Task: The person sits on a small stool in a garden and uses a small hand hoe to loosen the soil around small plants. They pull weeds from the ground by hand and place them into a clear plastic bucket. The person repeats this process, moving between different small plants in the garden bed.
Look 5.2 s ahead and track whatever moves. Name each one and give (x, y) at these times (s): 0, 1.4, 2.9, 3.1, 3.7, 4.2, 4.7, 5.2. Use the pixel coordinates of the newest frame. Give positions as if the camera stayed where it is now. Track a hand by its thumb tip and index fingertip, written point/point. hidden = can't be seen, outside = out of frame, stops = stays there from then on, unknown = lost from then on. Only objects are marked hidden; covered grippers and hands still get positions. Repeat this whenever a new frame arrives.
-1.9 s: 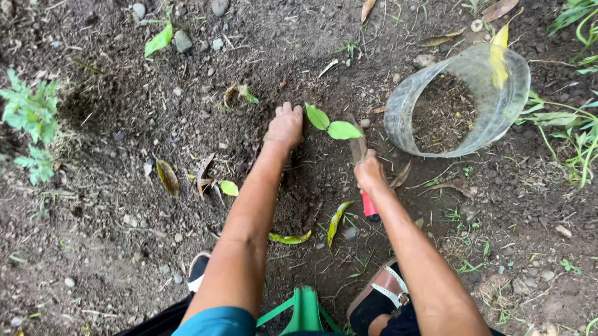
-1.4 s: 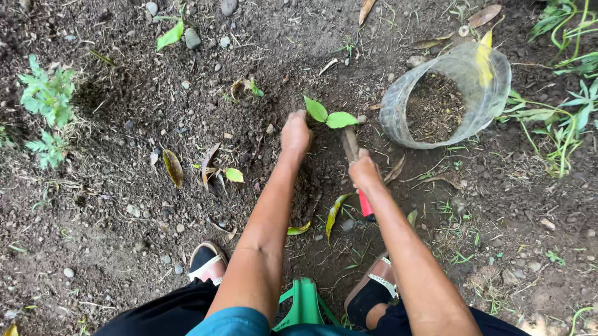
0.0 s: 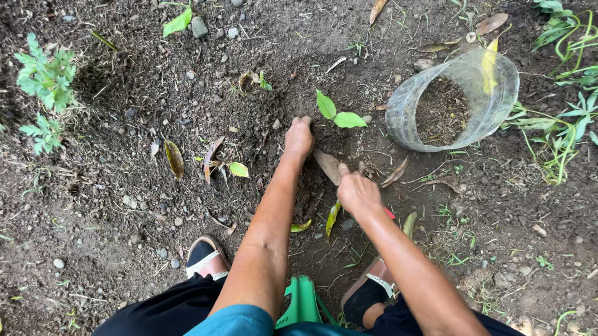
hand trowel with red handle: (342, 177) (352, 121) (378, 171) (371, 165) (435, 128) (471, 134) (443, 134) (431, 145)
left hand: (303, 132)/(310, 121) (314, 151)/(316, 95) (347, 133)/(344, 107) (332, 128)/(330, 107) (291, 133)/(289, 130) (409, 151)/(419, 143) (397, 143)/(394, 138) (381, 131)/(378, 131)
right hand: (353, 179)/(348, 166) (366, 128)/(358, 111) (372, 169)/(368, 157) (367, 169)/(361, 157) (444, 139)/(436, 123) (462, 128)/(460, 128) (426, 128)/(425, 132) (427, 137)/(426, 133)

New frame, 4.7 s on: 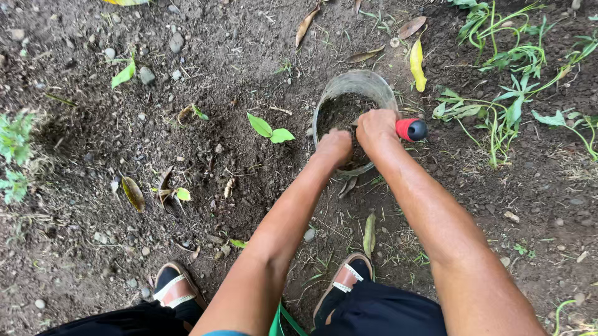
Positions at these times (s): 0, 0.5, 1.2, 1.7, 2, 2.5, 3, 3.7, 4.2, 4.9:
hand trowel with red handle: (385, 127) (373, 140) (353, 102) (295, 136) (289, 137) (305, 144) (294, 140) (300, 148) (303, 155) (300, 168)
left hand: (348, 143)/(346, 138) (333, 134)/(333, 133) (298, 99)/(288, 87) (247, 122)/(248, 120) (244, 123)/(248, 118) (252, 129)/(260, 117) (247, 126)/(253, 116) (244, 145)/(242, 138) (243, 159)/(245, 158) (241, 179)/(243, 173)
right hand: (367, 124)/(369, 128) (365, 133)/(367, 129) (355, 98)/(364, 100) (289, 129)/(294, 124) (290, 132)/(295, 131) (302, 139)/(308, 134) (287, 137)/(288, 133) (296, 145)/(294, 141) (297, 155)/(300, 150) (291, 167)/(296, 165)

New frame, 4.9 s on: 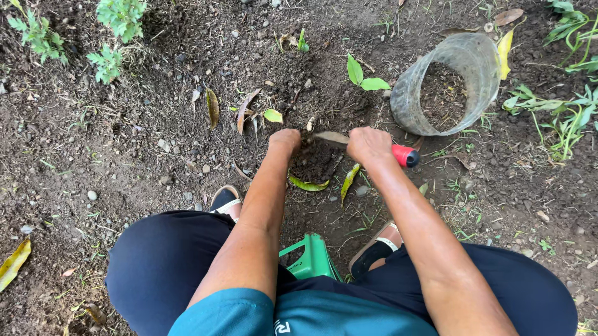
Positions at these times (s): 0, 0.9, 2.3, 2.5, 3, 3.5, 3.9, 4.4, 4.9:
hand trowel with red handle: (363, 147) (349, 159) (379, 145) (407, 135) (500, 100) (432, 103) (423, 124) (431, 118) (443, 114)
left hand: (293, 149)/(293, 144) (294, 160)/(296, 156) (300, 144)/(302, 142) (315, 132)/(317, 125) (416, 90)/(425, 76) (394, 132)/(392, 132) (388, 127)/(383, 118) (382, 121)/(375, 115) (394, 111)/(387, 111)
right hand: (355, 143)/(358, 143) (339, 156)/(342, 159) (371, 147)/(372, 145) (396, 134)/(396, 129) (500, 99)/(485, 88) (418, 98)/(418, 102) (416, 117)/(416, 118) (417, 110)/(416, 112) (440, 105)/(443, 106)

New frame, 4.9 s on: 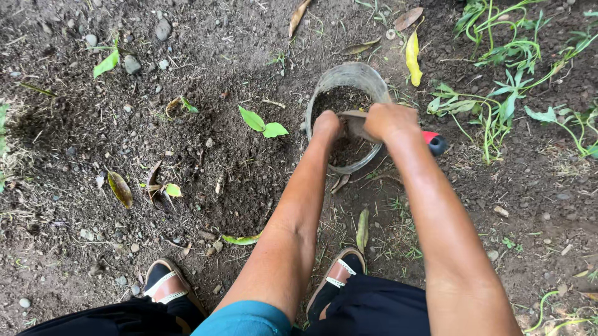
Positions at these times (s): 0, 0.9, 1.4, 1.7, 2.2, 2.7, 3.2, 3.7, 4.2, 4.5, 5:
hand trowel with red handle: (379, 128) (324, 159) (333, 161) (322, 157) (319, 164) (326, 165) (324, 158) (237, 126) (161, 122) (158, 136) (153, 144)
left hand: (340, 124)/(334, 124) (288, 136)/(282, 134) (279, 131)/(279, 117) (279, 125)/(278, 110) (263, 135)/(266, 124) (279, 141)/(285, 130) (299, 118)/(288, 110) (205, 67)/(199, 57) (107, 106)/(106, 103) (131, 143)/(120, 133) (112, 166)/(71, 169)
right hand: (373, 121)/(378, 119) (319, 154)/(324, 160) (330, 155)/(332, 155) (319, 149)/(324, 143) (314, 158)/(317, 154) (324, 164)/(325, 163) (318, 154)/(319, 151) (229, 137)/(231, 114) (162, 132)/(149, 114) (166, 142)/(149, 127) (155, 145)/(142, 135)

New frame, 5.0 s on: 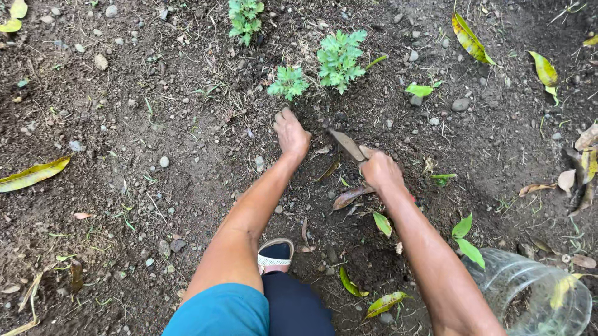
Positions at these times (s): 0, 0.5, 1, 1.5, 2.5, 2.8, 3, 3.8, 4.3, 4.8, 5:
hand trowel with red handle: (364, 161) (383, 164) (407, 190) (528, 273) (508, 319) (523, 320) (534, 321) outside outside outside outside
clear plastic bucket: (528, 294) (528, 294) (528, 294) (528, 294) (493, 290) (499, 290) (503, 287) outside outside (389, 321) (388, 301)
left hand: (309, 136)/(286, 111) (327, 137)/(327, 111) (382, 132)/(377, 129) (551, 219)/(537, 214) (467, 273)/(461, 252) (467, 276)/(457, 252) (460, 280)/(445, 249) outside/(436, 323) outside/(347, 294) (287, 304)/(272, 245) (283, 293)/(266, 236)
right hand: (368, 164)/(362, 146) (391, 165)/(377, 146) (408, 184)/(406, 189) (518, 287)/(522, 292) (506, 322)/(517, 327) (517, 318)/(526, 325) (532, 315)/(540, 322) outside outside outside outside

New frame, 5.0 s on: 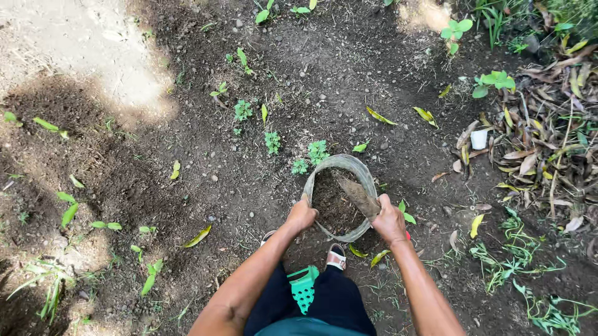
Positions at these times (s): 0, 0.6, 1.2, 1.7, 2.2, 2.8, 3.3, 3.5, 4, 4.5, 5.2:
hand trowel with red handle: (372, 211) (351, 206) (349, 202) (319, 195) (280, 161) (247, 158) (251, 160) (264, 150) (330, 146) (348, 168) (345, 182)
clear plastic bucket: (340, 197) (322, 189) (328, 191) (297, 171) (259, 138) (231, 141) (231, 146) (242, 143) stops
left hand: (313, 211)/(305, 197) (299, 205)/(292, 191) (298, 212)/(298, 199) (271, 197)/(267, 184) (240, 180)/(241, 172) (216, 173)/(218, 168) (215, 163)/(206, 153) (235, 138)/(233, 131) (314, 132)/(313, 128) (312, 153)/(313, 145) (316, 163)/(315, 154)
right hand: (364, 204)/(379, 204) (343, 205)/(359, 200) (343, 199)/(357, 196) (317, 192)/(327, 189) (277, 162)/(287, 157) (245, 158)/(250, 153) (250, 160)/(255, 156) (258, 156)/(265, 153) (325, 145)/(329, 147) (344, 166)/(350, 165) (344, 176)/(347, 177)

